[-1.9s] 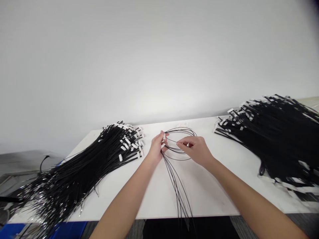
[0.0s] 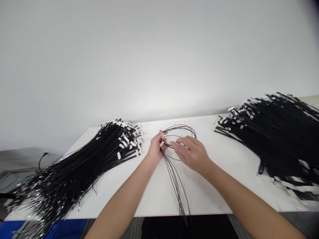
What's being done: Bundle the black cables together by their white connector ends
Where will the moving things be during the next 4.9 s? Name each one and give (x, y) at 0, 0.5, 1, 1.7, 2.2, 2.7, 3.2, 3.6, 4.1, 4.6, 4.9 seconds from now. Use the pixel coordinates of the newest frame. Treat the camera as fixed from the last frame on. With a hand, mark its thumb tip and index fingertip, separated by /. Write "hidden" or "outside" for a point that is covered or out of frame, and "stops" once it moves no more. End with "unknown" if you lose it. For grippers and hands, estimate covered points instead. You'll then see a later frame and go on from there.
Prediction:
black wire harness with white connectors: (173, 147) (175, 143) (174, 143) (175, 145) (174, 147) (174, 148) (175, 149) (176, 154) (178, 155) (173, 138) (176, 139)
left hand: (161, 130)/(166, 133) (158, 129)/(163, 131) (158, 129)/(164, 131) (160, 129)/(165, 131) (164, 130)/(167, 133) (164, 130)/(168, 133) (165, 131)/(169, 134) (169, 133)/(174, 137) (172, 135)/(175, 140) (155, 128)/(159, 130) (158, 129)/(162, 131)
right hand: (176, 146)/(172, 144) (171, 155)/(174, 162) (197, 128)/(193, 128) (183, 139)/(184, 143) (178, 146)/(178, 151) (178, 145)/(178, 151) (179, 142)/(179, 147) (179, 143)/(178, 144) (177, 144)/(180, 149) (173, 152)/(175, 156) (169, 153)/(167, 157)

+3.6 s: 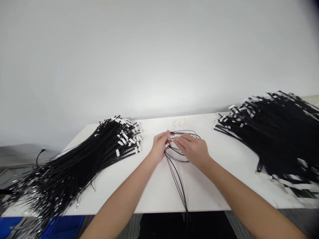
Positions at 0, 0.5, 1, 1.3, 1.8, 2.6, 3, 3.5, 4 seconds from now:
black wire harness with white connectors: (175, 151) (177, 153) (172, 135) (175, 137) (177, 139) (176, 138) (176, 141) stops
left hand: (169, 131)/(173, 135) (172, 133)/(175, 137) (154, 126)/(159, 127) (157, 127)/(162, 128) (160, 128)/(165, 129) (158, 127)/(163, 128) (161, 127)/(165, 129) (163, 127)/(167, 130) (163, 128)/(168, 130)
right hand: (179, 141)/(177, 142) (177, 142)/(180, 147) (173, 150)/(174, 154) (169, 151)/(166, 154) (170, 150)/(172, 156) (220, 112)/(214, 112) (183, 136)/(179, 134) (181, 138)/(176, 139) (181, 139)/(177, 139)

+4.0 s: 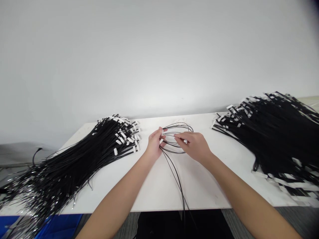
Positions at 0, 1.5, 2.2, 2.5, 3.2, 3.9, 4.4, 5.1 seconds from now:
black wire harness with white connectors: (174, 142) (173, 135) (174, 136) (174, 136) (175, 134) (175, 138) (174, 142) (174, 144)
right hand: (179, 138)/(175, 139) (168, 150)/(169, 152) (167, 152)/(168, 152) (169, 150)/(169, 153) (172, 141)/(169, 142) (210, 113)/(203, 114) (177, 139)/(175, 142) (179, 139)/(178, 144)

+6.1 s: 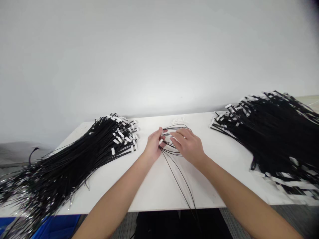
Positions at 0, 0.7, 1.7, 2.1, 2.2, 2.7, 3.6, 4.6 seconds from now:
black wire harness with white connectors: (172, 143) (167, 129) (169, 133) (171, 136) (173, 138) (171, 136) (172, 140) (173, 147)
left hand: (162, 127)/(166, 131) (149, 122)/(154, 124) (152, 123)/(156, 126) (157, 125)/(161, 128) (158, 126)/(162, 129) (157, 125)/(162, 129) (162, 127)/(166, 131) (166, 131)/(169, 136)
right hand: (175, 138)/(173, 137) (164, 153)/(166, 152) (205, 117)/(197, 116) (195, 119)/(191, 120) (183, 128)/(181, 130) (177, 138)/(176, 141) (176, 138)/(174, 138) (174, 140)/(173, 143)

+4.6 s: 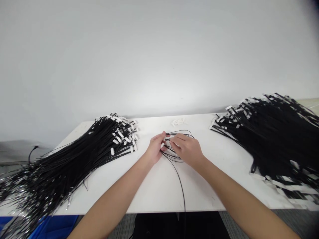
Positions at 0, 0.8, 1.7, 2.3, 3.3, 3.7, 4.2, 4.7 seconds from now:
black wire harness with white connectors: (173, 148) (173, 148) (173, 149) (167, 129) (170, 137) (170, 139) (171, 139) (171, 142)
left hand: (165, 132)/(169, 137) (165, 132)/(169, 136) (166, 132)/(170, 137) (150, 123)/(155, 125) (157, 126)/(161, 129) (160, 128)/(164, 131) (161, 128)/(164, 132) (163, 130)/(166, 134)
right hand: (174, 141)/(173, 144) (174, 141)/(172, 144) (172, 141)/(174, 145) (165, 155)/(160, 154) (170, 142)/(177, 149) (171, 142)/(176, 151) (172, 141)/(175, 150) (172, 141)/(171, 147)

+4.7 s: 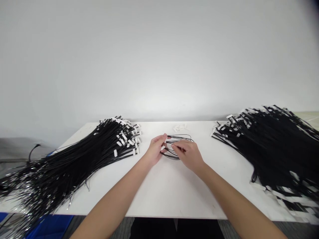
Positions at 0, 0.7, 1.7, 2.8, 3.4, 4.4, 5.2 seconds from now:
black wire harness with white connectors: (173, 147) (173, 148) (196, 139) outside hidden hidden hidden
left hand: (166, 135)/(169, 139) (166, 134)/(169, 138) (173, 145)/(174, 142) (186, 157)/(186, 153) (186, 160)/(187, 155) (172, 148)/(174, 146) (163, 133)/(169, 137)
right hand: (175, 146)/(173, 151) (175, 144)/(175, 140) (238, 119)/(235, 123) outside outside/(318, 131) (120, 121)/(121, 120) (173, 104)/(174, 102)

